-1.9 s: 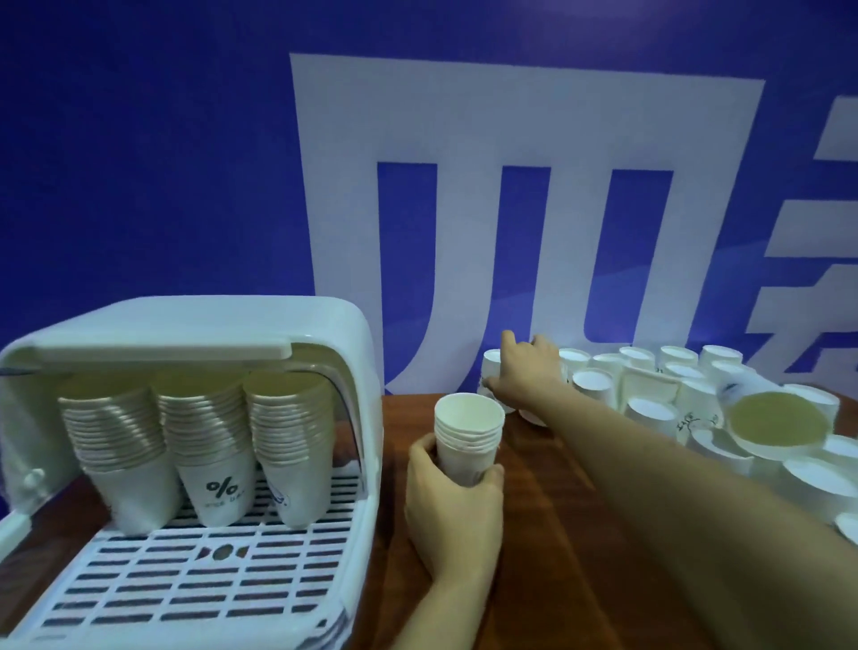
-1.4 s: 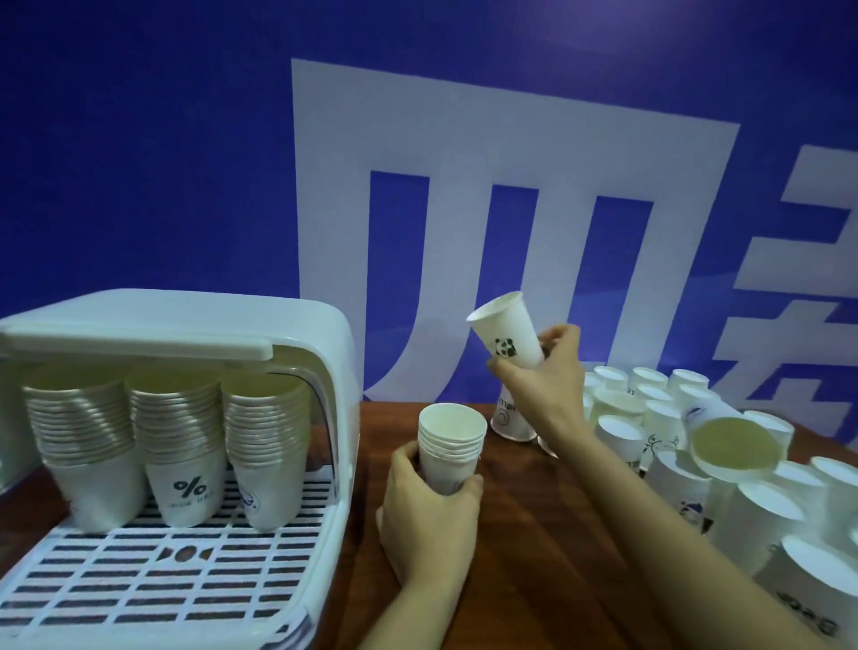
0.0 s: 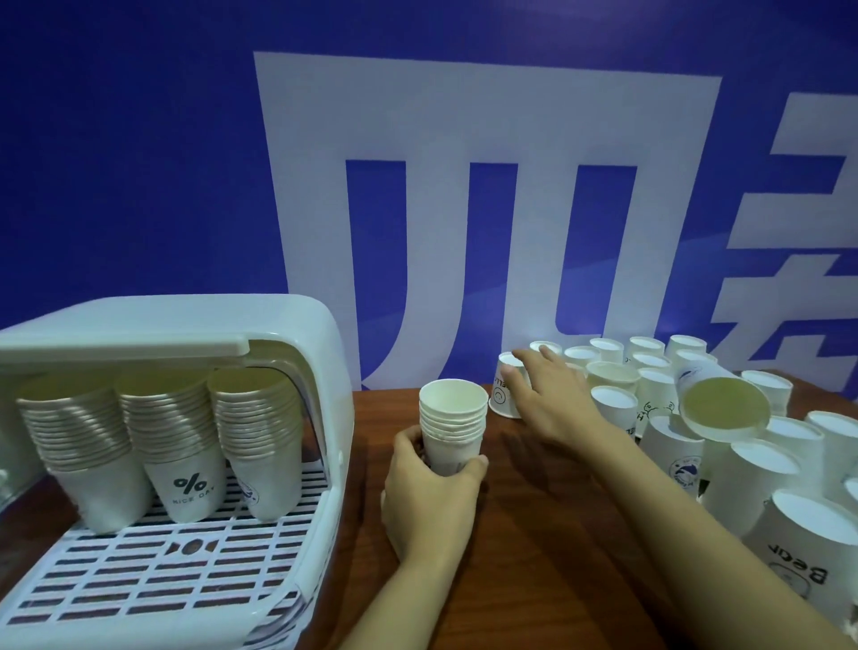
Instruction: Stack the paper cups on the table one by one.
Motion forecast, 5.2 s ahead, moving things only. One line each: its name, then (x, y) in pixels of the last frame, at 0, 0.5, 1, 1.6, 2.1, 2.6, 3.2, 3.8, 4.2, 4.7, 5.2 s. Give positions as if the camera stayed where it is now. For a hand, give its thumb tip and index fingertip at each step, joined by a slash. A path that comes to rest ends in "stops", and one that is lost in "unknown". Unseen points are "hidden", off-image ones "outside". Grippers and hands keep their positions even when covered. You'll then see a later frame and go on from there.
smiley HELLO paper cup: (508, 385) (512, 392) (485, 327) (469, 327) (455, 395) hidden hidden hidden hidden hidden hidden
white printed paper cup: (614, 409) (614, 409) (614, 409) (614, 409) (614, 409) (614, 409) (608, 436) (560, 351) (513, 335) (485, 367) (504, 390)
right hand: (509, 365)/(510, 356) (514, 395)/(520, 360) (493, 316)/(502, 325) (458, 341)/(477, 339) (442, 354)/(466, 329) (463, 388)/(488, 374) (587, 428)/(585, 394) (541, 360)/(568, 321) (451, 381)/(474, 371) (451, 418)/(460, 372) (449, 394)/(461, 382)

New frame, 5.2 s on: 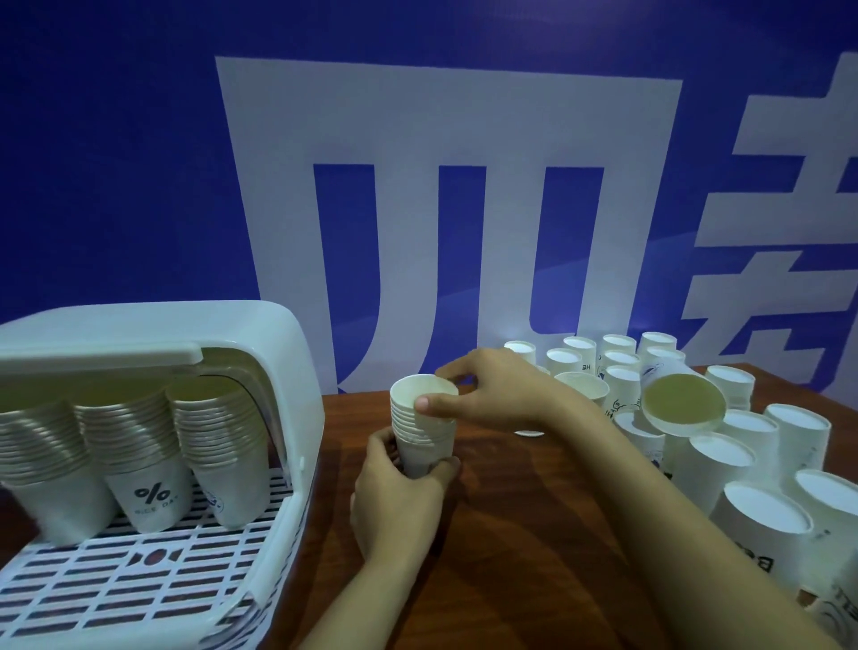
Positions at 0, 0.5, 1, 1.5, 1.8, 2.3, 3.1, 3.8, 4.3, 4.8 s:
stack of white paper cups: (422, 429) (425, 426) (425, 426) (424, 426) (425, 427) (425, 433) (431, 426) (447, 432) (596, 520) outside
paper cup with bunny drawing: (519, 408) (519, 408) (534, 414) (539, 390) (493, 310) (408, 357) (447, 376) hidden hidden hidden
left hand: (457, 451)/(407, 427) (459, 452)/(407, 426) (458, 450)/(404, 426) (457, 451)/(400, 423) (459, 453)/(406, 424) (457, 452)/(407, 430) (464, 455)/(415, 424) (480, 467)/(434, 436) (636, 599)/(567, 511) outside/(707, 614)
right hand: (413, 397)/(429, 384) (509, 374)/(504, 337) (527, 398)/(519, 377) (520, 390)/(548, 363) (466, 332)/(479, 329) (417, 395)/(433, 380) (427, 384)/(444, 375) (444, 395)/(473, 375) (740, 528)/(738, 449) outside

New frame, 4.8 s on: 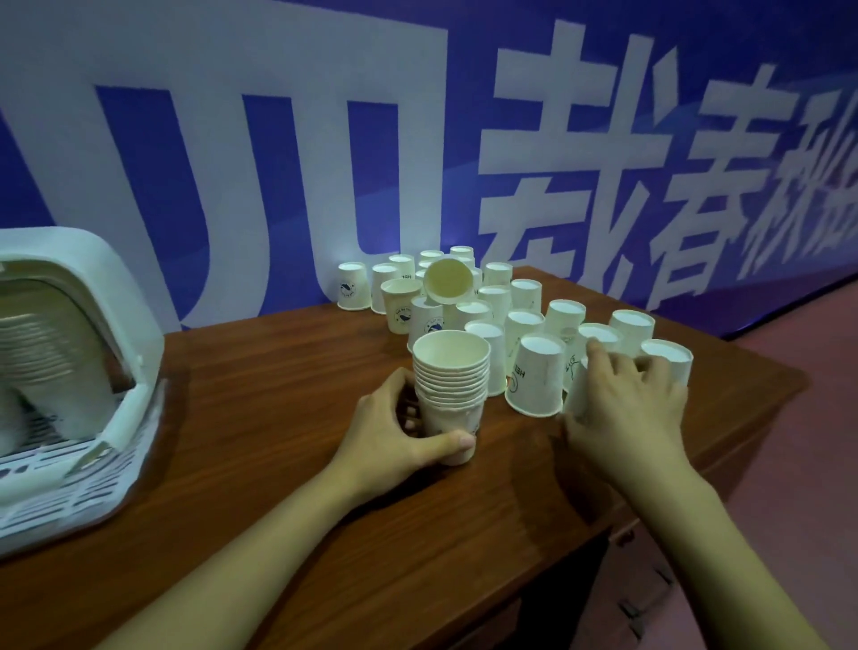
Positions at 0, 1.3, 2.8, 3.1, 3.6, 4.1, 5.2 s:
stack of white paper cups: (452, 395) (454, 405) (439, 375) (426, 376) (360, 364) (366, 364) (368, 368)
white paper cup: (587, 385) (445, 325) hidden hidden hidden hidden hidden
smiley HELLO paper cup: (538, 374) hidden (463, 274) (428, 307) (353, 324) hidden hidden
paper cup with Bear lettering: (487, 357) (487, 357) (487, 357) (487, 357) (487, 357) hidden (347, 273)
left hand: (472, 439)/(438, 383) (468, 433)/(443, 376) (459, 416)/(431, 381) (450, 409)/(413, 382) (393, 404)/(369, 366) (395, 400)/(369, 361) (392, 408)/(370, 373)
right hand: (562, 406)/(596, 334) (463, 342)/(494, 290) (435, 291)/(468, 258) (418, 320)/(421, 308) (367, 321)/(364, 286) (413, 319)/(394, 295) (354, 296)/(359, 278)

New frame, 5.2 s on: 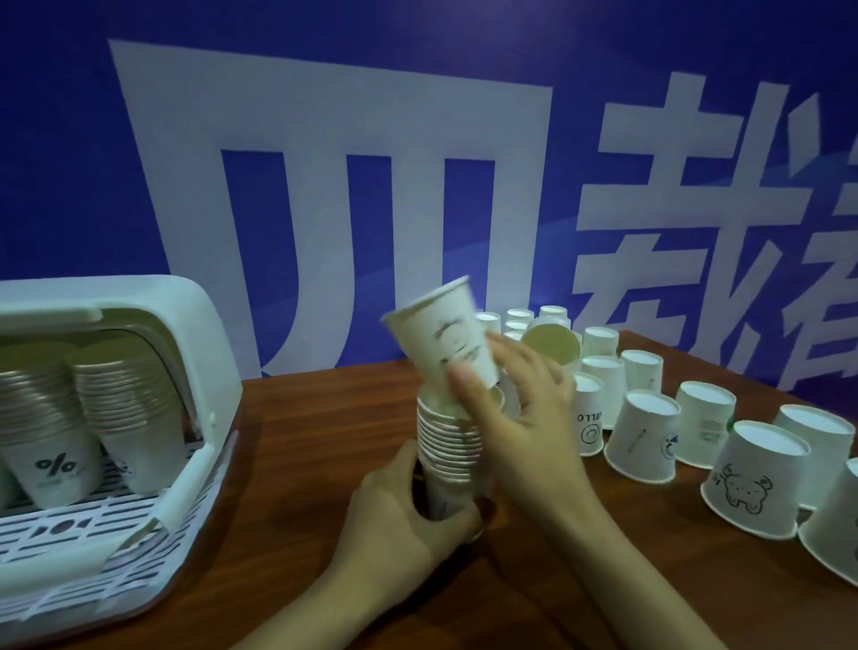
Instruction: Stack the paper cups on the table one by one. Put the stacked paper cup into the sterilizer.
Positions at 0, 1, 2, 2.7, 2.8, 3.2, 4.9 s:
stack of white paper cups: (454, 453) (460, 446) (461, 447) (464, 449) (463, 451) (464, 438) outside
paper cup with Bear lettering: (442, 339) (461, 399) hidden hidden hidden hidden hidden
paper cup with blue logo and yellowish inside: (551, 344) (551, 344) (545, 352) (497, 333) (495, 338) (464, 383) hidden
left hand: (482, 512)/(455, 459) (499, 507)/(462, 438) (500, 501)/(465, 433) (502, 506)/(468, 434) (502, 506)/(468, 434) (500, 502)/(464, 438) outside
right hand: (453, 372)/(457, 347) (499, 391)/(468, 372) (567, 333)/(571, 333) (540, 297)/(537, 318) (535, 296)/(533, 320) (492, 306)/(478, 350) (455, 398)/(447, 419)

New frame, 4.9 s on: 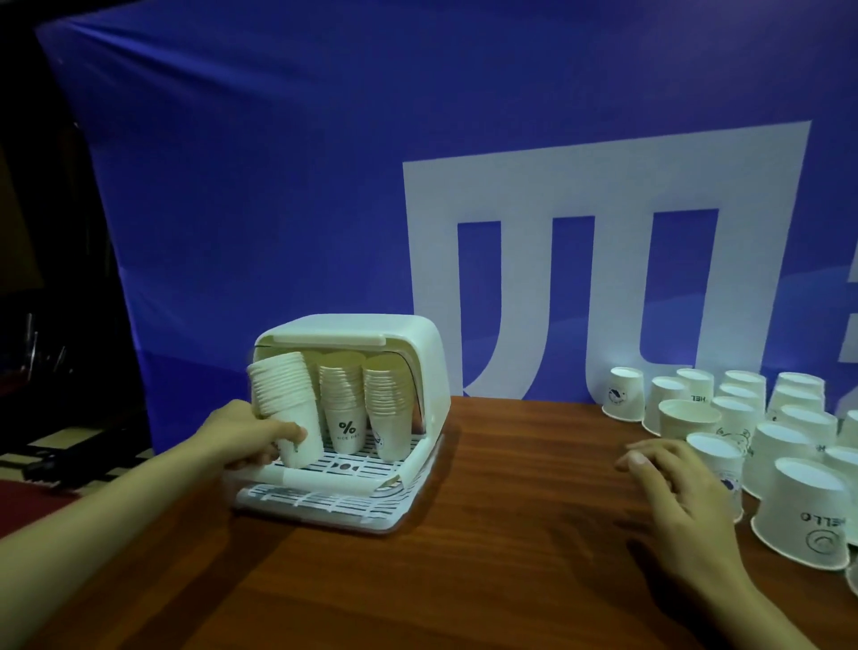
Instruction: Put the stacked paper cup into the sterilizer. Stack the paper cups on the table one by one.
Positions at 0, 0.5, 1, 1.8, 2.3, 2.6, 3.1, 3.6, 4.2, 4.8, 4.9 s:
paper cup with blue whale logo: (717, 472) (717, 472) (717, 472) (717, 472) (717, 472) (717, 472) (683, 463) (630, 427) (667, 480) (688, 497) (687, 500)
smiley HELLO paper cup: (804, 512) (804, 512) (804, 512) (804, 512) (804, 512) (804, 512) (804, 512) (804, 512) (804, 512) (712, 416) (699, 420)
left hand: (299, 440)/(275, 451) (307, 423)/(274, 436) (305, 421)/(263, 432) (301, 421)/(263, 433) (505, 464)/(495, 445) (639, 482)/(599, 440) (682, 499)/(638, 446) (650, 445)/(613, 422) (695, 514)/(642, 445) (710, 527)/(688, 479) (713, 530)/(690, 479)

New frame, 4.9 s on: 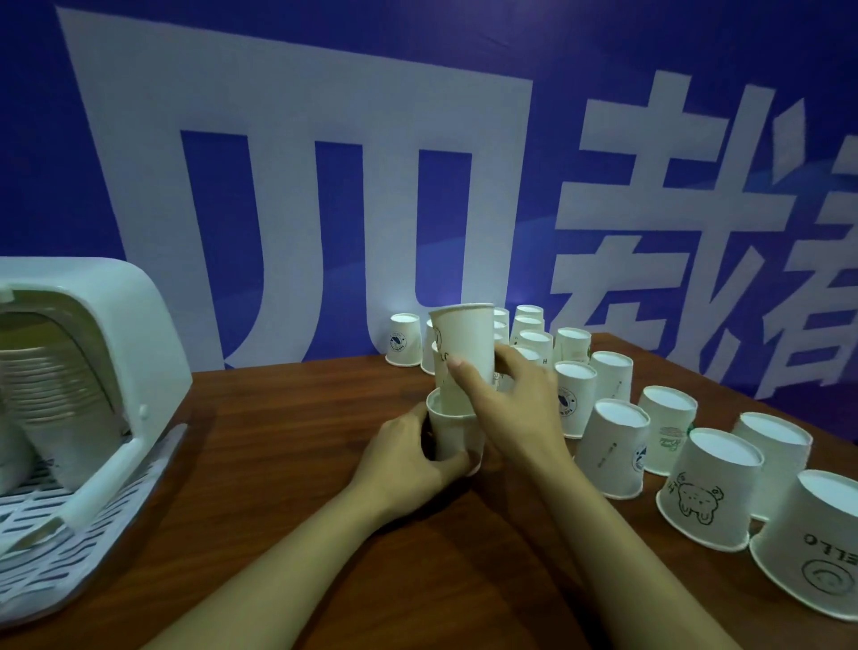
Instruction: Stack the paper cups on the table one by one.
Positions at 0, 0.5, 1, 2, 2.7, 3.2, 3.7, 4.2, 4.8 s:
paper cup with blue whale logo: (457, 433) (445, 424) (446, 425) (464, 422) (465, 401) (462, 405) (470, 399) (477, 384) (486, 380)
smiley HELLO paper cup: (464, 351) (443, 363) (447, 369) (470, 385) (465, 380) hidden hidden hidden hidden
paper cup with blue whale logo: (451, 359) (451, 359) (451, 359) (451, 359) (433, 348) (458, 340) (472, 371) hidden hidden
paper cup with blue whale logo: (404, 339) (404, 339) (404, 339) (404, 339) (404, 339) (404, 339) (404, 339) (404, 339) (386, 346)
left hand: (479, 454)/(460, 410) (465, 451)/(446, 407) (478, 448)/(449, 409) (424, 426)/(435, 409) (435, 367)/(430, 362) (468, 331)/(422, 282) (438, 336)/(436, 333) (402, 357)/(403, 315) (398, 356)/(359, 356)
right hand: (452, 357)/(464, 353) (428, 391)/(460, 352) (455, 382)/(477, 317) (458, 381)/(481, 354) (438, 420)/(478, 355) (435, 420)/(481, 356) (448, 406)/(491, 352) (452, 404)/(501, 347) (453, 404)/(504, 346)

